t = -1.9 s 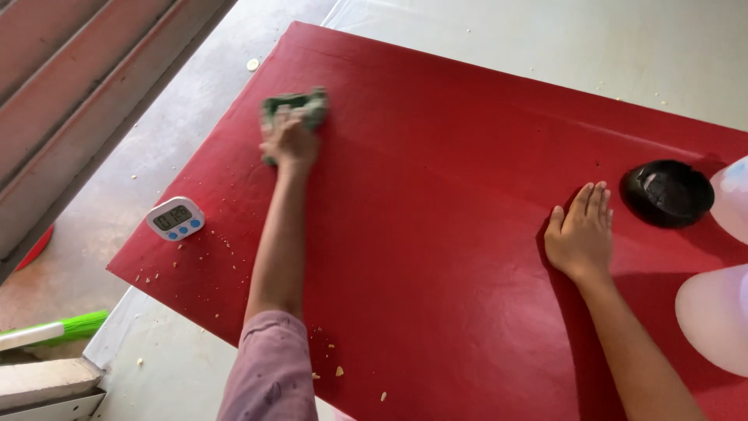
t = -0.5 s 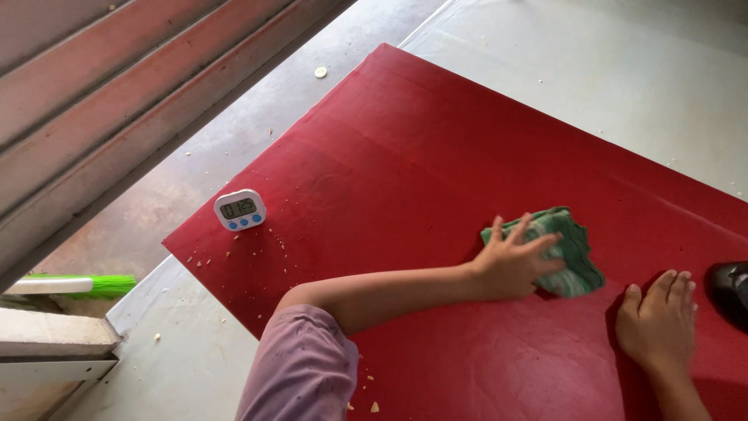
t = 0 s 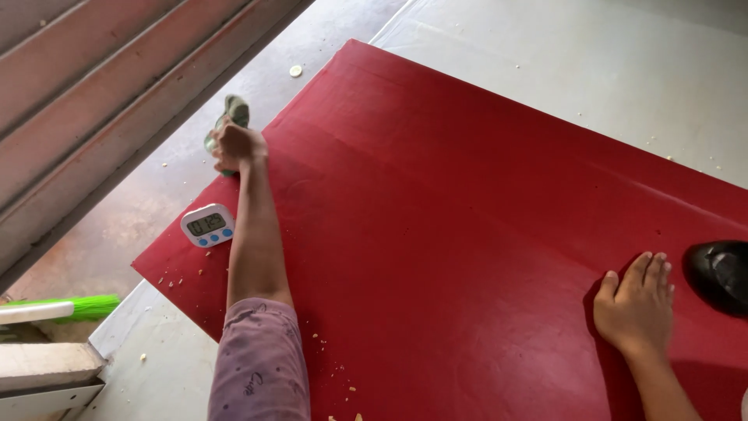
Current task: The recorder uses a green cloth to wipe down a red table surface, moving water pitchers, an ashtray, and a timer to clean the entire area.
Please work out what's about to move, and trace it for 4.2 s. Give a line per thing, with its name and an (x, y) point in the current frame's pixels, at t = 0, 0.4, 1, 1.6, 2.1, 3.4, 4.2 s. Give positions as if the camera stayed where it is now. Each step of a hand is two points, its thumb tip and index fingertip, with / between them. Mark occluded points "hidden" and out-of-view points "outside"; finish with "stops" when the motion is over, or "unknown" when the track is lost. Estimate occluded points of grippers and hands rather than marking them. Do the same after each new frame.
green cloth: (229, 126) (529, 201) (248, 113) (524, 155) (280, 89) (279, 130) (391, 186)
left hand: (252, 135)/(234, 126) (521, 239)/(546, 214) (277, 121)/(259, 109) (506, 186)/(533, 160) (297, 111)/(285, 94) (293, 145)/(285, 122) (384, 216)/(387, 188)

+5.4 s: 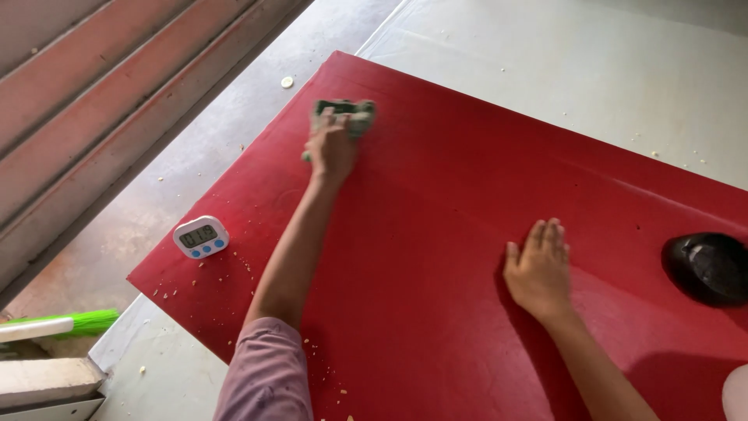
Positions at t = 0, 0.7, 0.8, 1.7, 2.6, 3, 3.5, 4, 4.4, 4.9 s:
green cloth: (340, 120) (265, 115) (268, 95) (339, 112) (312, 147) (543, 252) (277, 116) (536, 176) (280, 94) (508, 306)
left hand: (340, 136)/(345, 115) (273, 111)/(266, 107) (276, 102)/(271, 90) (339, 128)/(343, 104) (326, 163)/(316, 140) (537, 289)/(565, 263) (302, 117)/(285, 110) (515, 201)/(546, 180) (294, 106)/(286, 92) (479, 336)/(519, 317)
right hand: (511, 241)/(545, 220) (461, 198)/(493, 177) (462, 196)/(493, 174) (470, 187)/(498, 166) (606, 313)/(626, 284) (570, 267)/(608, 238) (577, 268)/(608, 247) (581, 270)/(605, 248) (578, 265)/(606, 244) (586, 269)/(614, 247)

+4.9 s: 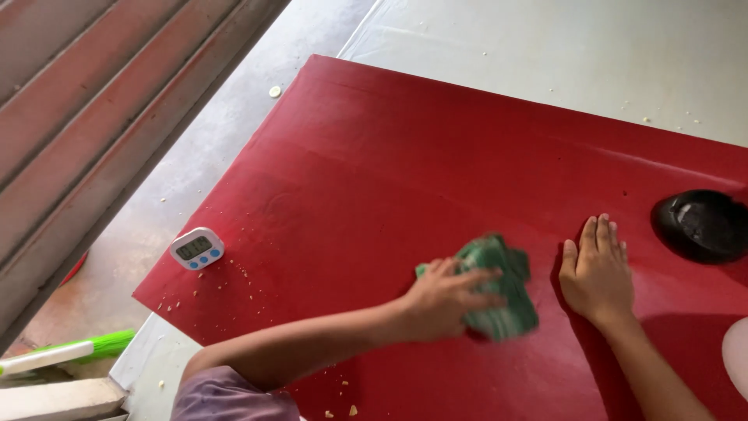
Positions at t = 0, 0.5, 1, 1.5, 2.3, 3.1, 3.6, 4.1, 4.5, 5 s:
green cloth: (491, 287) (213, 175) (437, 258) (337, 143) (242, 160) (236, 153) (488, 268) (269, 120) (523, 184) (252, 138)
left hand: (467, 319)/(501, 297) (234, 182)/(220, 165) (425, 298)/(456, 282) (344, 154)/(339, 137) (259, 174)/(239, 152) (249, 156)/(243, 138) (473, 301)/(504, 284) (279, 130)/(272, 113) (504, 203)/(535, 190) (266, 145)/(263, 127)

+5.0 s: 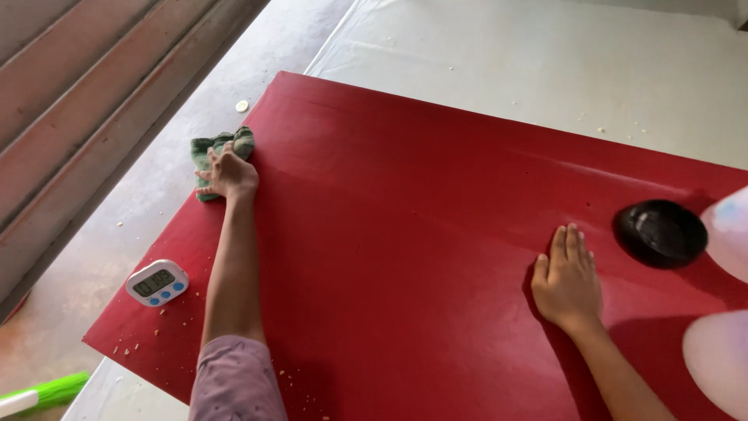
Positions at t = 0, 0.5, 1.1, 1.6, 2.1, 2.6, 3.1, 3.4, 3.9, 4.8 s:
green cloth: (221, 157) (501, 286) (513, 245) (461, 228) (566, 117) (420, 173) (555, 130) (462, 222) (518, 128) (516, 159)
left hand: (237, 164)/(232, 145) (480, 317)/(523, 293) (395, 199)/(384, 181) (392, 192)/(380, 173) (391, 192)/(382, 171) (390, 197)/(382, 171) (386, 191)/(378, 168) (386, 191)/(378, 168) (383, 190)/(366, 166) (384, 191)/(370, 170)
right hand: (542, 256)/(565, 228) (582, 268)/(588, 244) (467, 270)/(518, 230) (458, 262)/(461, 224) (562, 133)/(571, 114) (438, 188)/(422, 164) (551, 144)/(563, 124) (480, 244)/(464, 216) (525, 144)/(527, 120) (522, 177)/(520, 151)

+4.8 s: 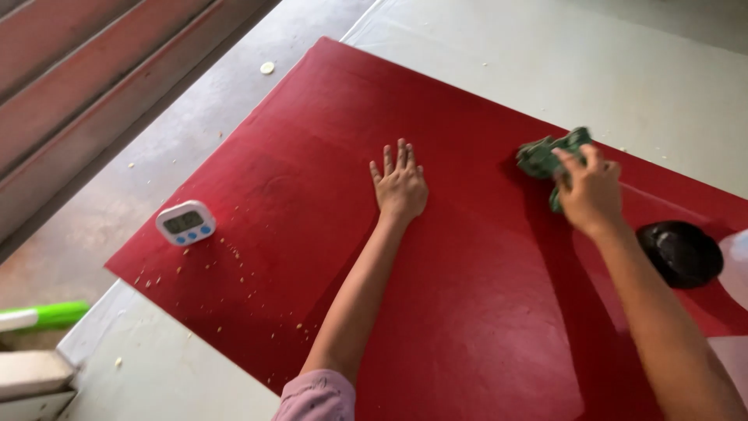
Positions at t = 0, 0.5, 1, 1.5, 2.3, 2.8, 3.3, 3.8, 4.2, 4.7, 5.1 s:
green cloth: (553, 159) (546, 222) (460, 368) (591, 155) (540, 175) (477, 195) (639, 122) (407, 212) (597, 120) (413, 312) outside
left hand: (416, 168)/(405, 145) (417, 168)/(408, 142) (411, 162)/(403, 139) (412, 166)/(403, 143) (414, 172)/(404, 147) (415, 170)/(406, 146) (409, 169)/(394, 146) (335, 167)/(326, 143) (329, 163)/(321, 140) (326, 157)/(326, 138) (351, 167)/(358, 148)
right hand: (555, 178)/(558, 153) (559, 249)/(547, 217) (486, 392)/(464, 372) (590, 170)/(598, 147) (547, 199)/(544, 172) (492, 219)/(480, 192) (632, 133)/(645, 126) (426, 226)/(409, 207) (592, 131)/(607, 118) (441, 331)/(409, 315) outside

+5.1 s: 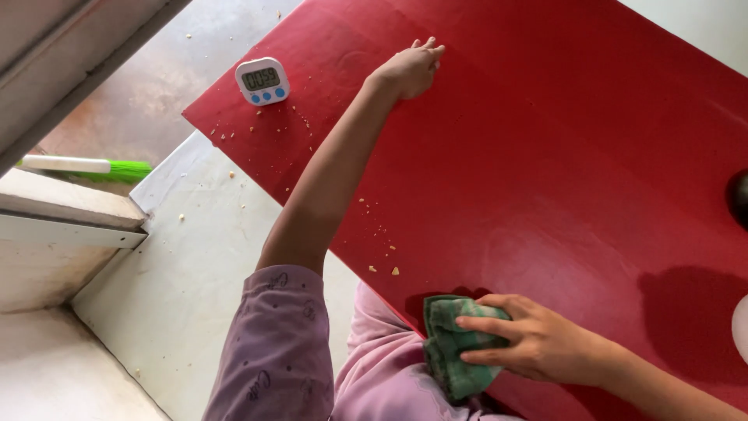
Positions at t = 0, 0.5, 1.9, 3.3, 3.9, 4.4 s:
green cloth: (463, 345) (311, 167) (321, 125) (307, 134) (416, 127) (427, 56)
left hand: (430, 65)/(441, 45) (439, 68)/(450, 48) (576, 66)/(589, 41) (277, 143)/(241, 114) (381, 125)/(359, 83) (436, 178)/(442, 143)
right hand: (498, 363)/(467, 356) (351, 206)/(340, 191) (341, 147)/(325, 122) (332, 157)/(304, 135) (434, 150)/(415, 123) (446, 72)/(433, 43)

